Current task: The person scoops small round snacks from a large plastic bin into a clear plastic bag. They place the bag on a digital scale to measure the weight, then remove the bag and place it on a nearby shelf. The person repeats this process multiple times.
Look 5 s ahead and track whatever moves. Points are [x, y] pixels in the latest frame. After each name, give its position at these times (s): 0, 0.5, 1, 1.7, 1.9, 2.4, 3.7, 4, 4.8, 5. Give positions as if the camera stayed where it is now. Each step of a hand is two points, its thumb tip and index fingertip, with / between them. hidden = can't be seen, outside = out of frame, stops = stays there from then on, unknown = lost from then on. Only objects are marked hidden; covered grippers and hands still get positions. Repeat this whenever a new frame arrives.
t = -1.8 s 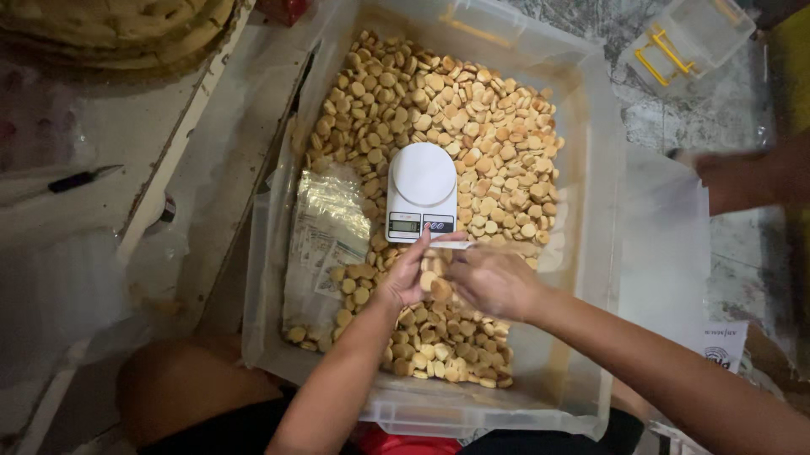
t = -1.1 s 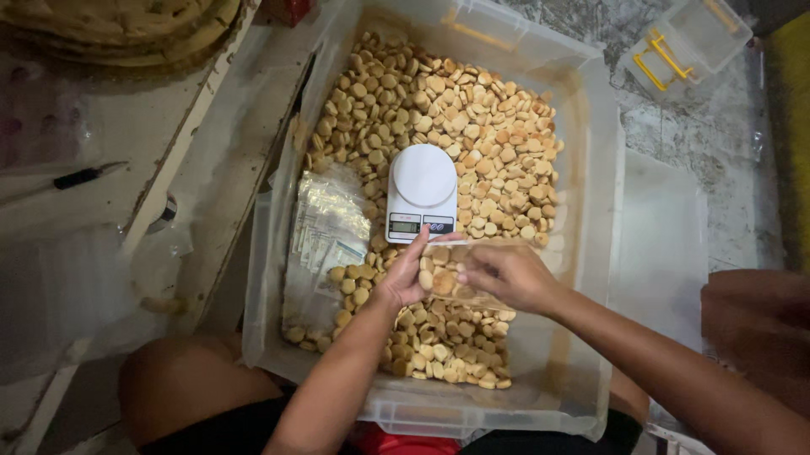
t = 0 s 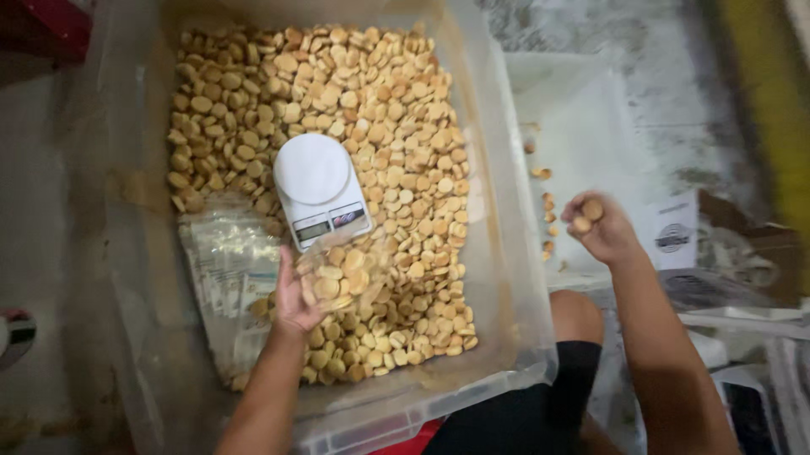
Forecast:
clear plastic snack bag: [342, 273] [319, 277] [310, 278] [331, 294] [329, 293] [325, 285] [319, 297] [325, 298] [329, 283] [322, 294]
handful of round biscuits: hidden hidden hidden hidden [373, 339] [321, 265] hidden hidden hidden hidden
left hand: [282, 247]/[336, 241] [262, 255]/[310, 233] [254, 258]/[298, 239] [273, 263]/[329, 252] [272, 265]/[328, 254] [265, 267]/[321, 251] [258, 276]/[307, 253] [265, 271]/[318, 255] [265, 264]/[321, 248] [261, 266]/[316, 252]
right hand: [592, 196]/[572, 204] [525, 201]/[523, 185] [350, 354]/[357, 322] [365, 351]/[354, 326] [375, 364]/[361, 349] [294, 286]/[306, 235] [358, 346]/[352, 318] [360, 359]/[350, 333] [311, 293]/[303, 242] [370, 240]/[366, 224]

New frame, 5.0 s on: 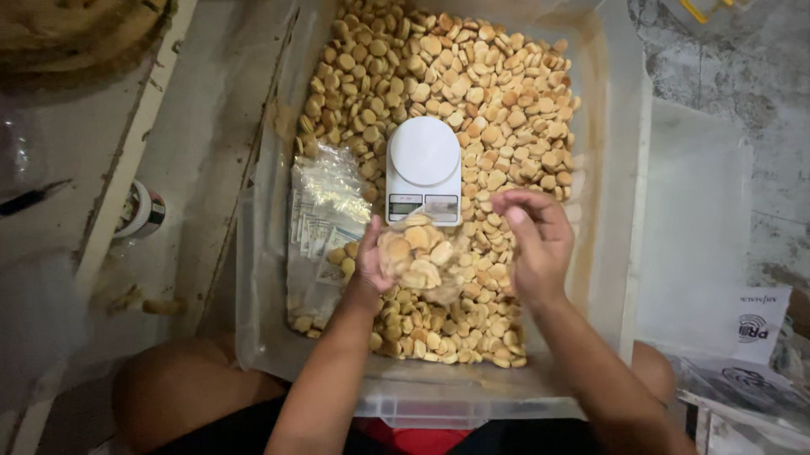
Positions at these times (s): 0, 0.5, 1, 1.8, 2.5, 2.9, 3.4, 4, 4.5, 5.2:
clear plastic snack bag: [419, 258] [413, 245] [423, 260] [427, 251] [414, 232] [421, 234] [428, 245] [432, 241] [439, 212] [461, 247]
left hand: [373, 213]/[425, 217] [370, 212]/[408, 208] [383, 217]/[423, 218] [387, 214]/[429, 216] [372, 211]/[419, 206] [377, 210]/[418, 209] [388, 214]/[423, 215] [394, 212]/[431, 216] [371, 202]/[428, 206] [403, 200]/[465, 210]
right hand: [501, 222]/[500, 206] [421, 333]/[436, 291] [434, 332]/[434, 307] [488, 236]/[517, 194] [439, 316]/[451, 300] [417, 358]/[420, 324] [474, 309]/[471, 281] [527, 223]/[525, 218] [470, 243]/[480, 235] [478, 270]/[490, 262]

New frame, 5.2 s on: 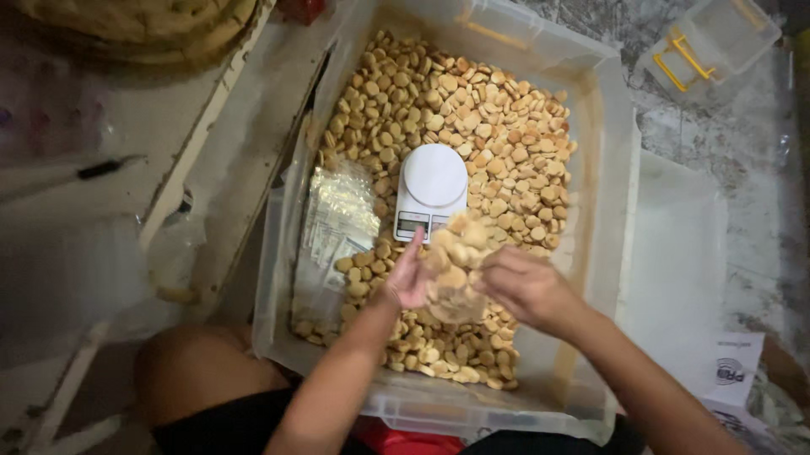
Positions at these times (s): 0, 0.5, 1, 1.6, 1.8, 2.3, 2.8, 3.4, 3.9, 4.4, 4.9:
clear plastic snack bag: [459, 265] [452, 232] [490, 211] [464, 272] [446, 275] [455, 269] [450, 270] [485, 285] [448, 152] [442, 161] [439, 154]
left hand: [406, 220]/[460, 235] [390, 215]/[438, 209] [389, 211]/[429, 207] [404, 215]/[463, 233] [407, 216]/[469, 236] [421, 226]/[463, 234] [402, 212]/[463, 229] [398, 225]/[419, 242] [379, 222]/[392, 230] [383, 214]/[389, 214] [376, 211]/[362, 215]
right hand: [479, 283]/[490, 276] [478, 282]/[497, 251] [500, 229]/[516, 236] [509, 294]/[496, 272] [485, 302]/[496, 291] [494, 312]/[492, 287] [491, 300]/[496, 297] [513, 295]/[530, 290] [468, 185]/[473, 182] [460, 194]/[461, 160] [488, 153]/[487, 145]

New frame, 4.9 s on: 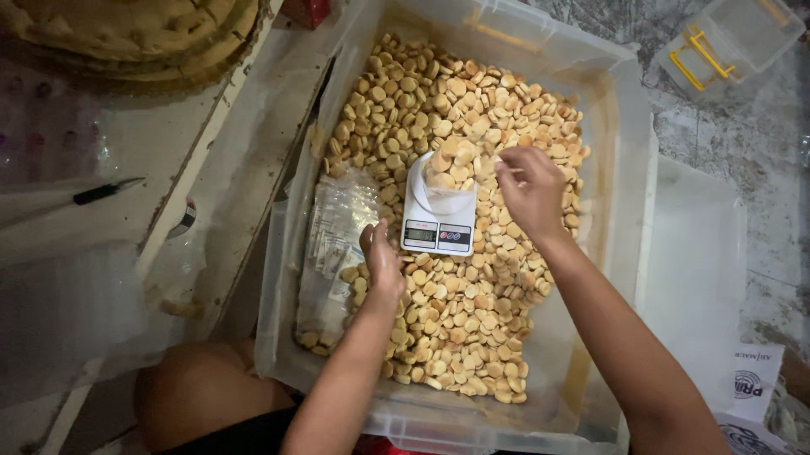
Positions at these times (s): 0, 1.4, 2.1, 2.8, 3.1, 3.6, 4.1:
clear plastic snack bag: [453, 169] [453, 169] [453, 169] [453, 169] [453, 169] [446, 169] [473, 194]
left hand: [385, 222]/[371, 225] [385, 226]/[379, 226] [393, 229]/[386, 223] [392, 232]/[385, 227] [386, 220]/[375, 212] [284, 286]/[224, 264] [294, 289]/[254, 266]
right hand: [497, 164]/[497, 156] [502, 164]/[504, 144] [499, 278]/[489, 286] [488, 321]/[484, 317] [487, 260]/[483, 253] [453, 192]/[470, 145] [474, 218]/[478, 214]

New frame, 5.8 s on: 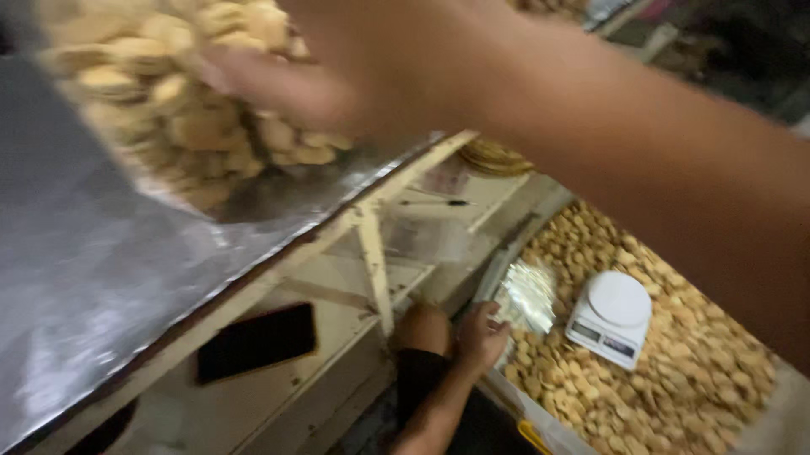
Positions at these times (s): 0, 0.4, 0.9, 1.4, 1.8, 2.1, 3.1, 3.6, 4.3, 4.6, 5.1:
clear plastic snack bag: hidden hidden hidden [528, 310] [525, 309] [625, 383] [655, 404] [638, 392] [634, 380] [634, 381] [622, 371]
left hand: [506, 324]/[497, 308] [521, 327]/[517, 316] [488, 334]/[485, 330] [506, 314]/[510, 300] [506, 322]/[505, 318] [618, 355]/[625, 370] [665, 363]/[672, 375] [659, 371]/[654, 359] [630, 355]/[636, 366] [628, 358]/[633, 368] [643, 386]/[636, 387]
right hand: [294, 106]/[292, 35] [636, 349]/[631, 351] [644, 399]/[643, 393] [656, 389]/[657, 373] [653, 385]/[653, 368] [659, 375]/[652, 374] [676, 372]/[656, 377] [649, 377]/[651, 358] [636, 392]/[642, 363] [637, 393]/[643, 363] [640, 386]/[630, 374]

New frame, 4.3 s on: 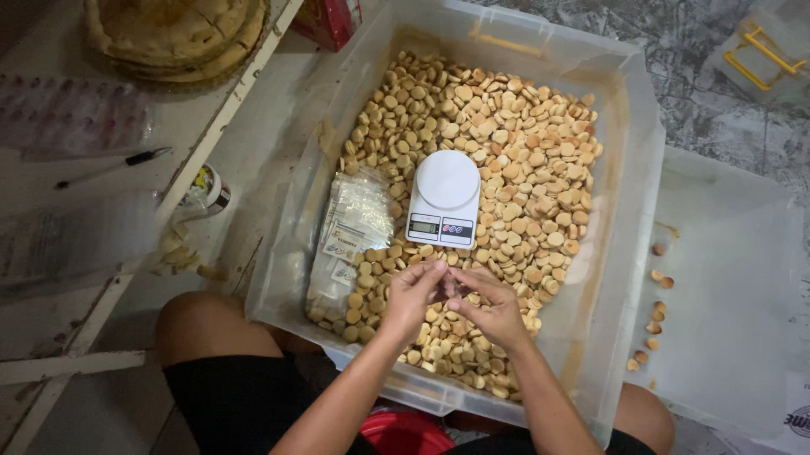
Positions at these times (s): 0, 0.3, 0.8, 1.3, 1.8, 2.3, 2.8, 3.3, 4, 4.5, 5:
clear plastic snack bag: [445, 293] [445, 295] [438, 283] [458, 267] [447, 265] [431, 275] [530, 372] [519, 376] [367, 197] [378, 202] [389, 213]
left hand: [439, 265]/[448, 275] [437, 270]/[444, 279] [455, 297]/[451, 298] [429, 283]/[430, 273] [411, 286]/[435, 255] [481, 346]/[485, 330] [505, 396]/[520, 332] [497, 359]/[501, 305] [322, 178]/[355, 184] [336, 185]/[367, 191] [346, 196]/[375, 203]
right hand: [449, 306]/[452, 271] [449, 307]/[451, 272] [459, 292]/[451, 281] [486, 273]/[490, 269] [476, 279]/[465, 256] [432, 283]/[434, 257] [440, 309]/[444, 284] [466, 381]/[467, 354] [458, 288]/[448, 283] [477, 303]/[471, 290] [449, 321]/[453, 317]

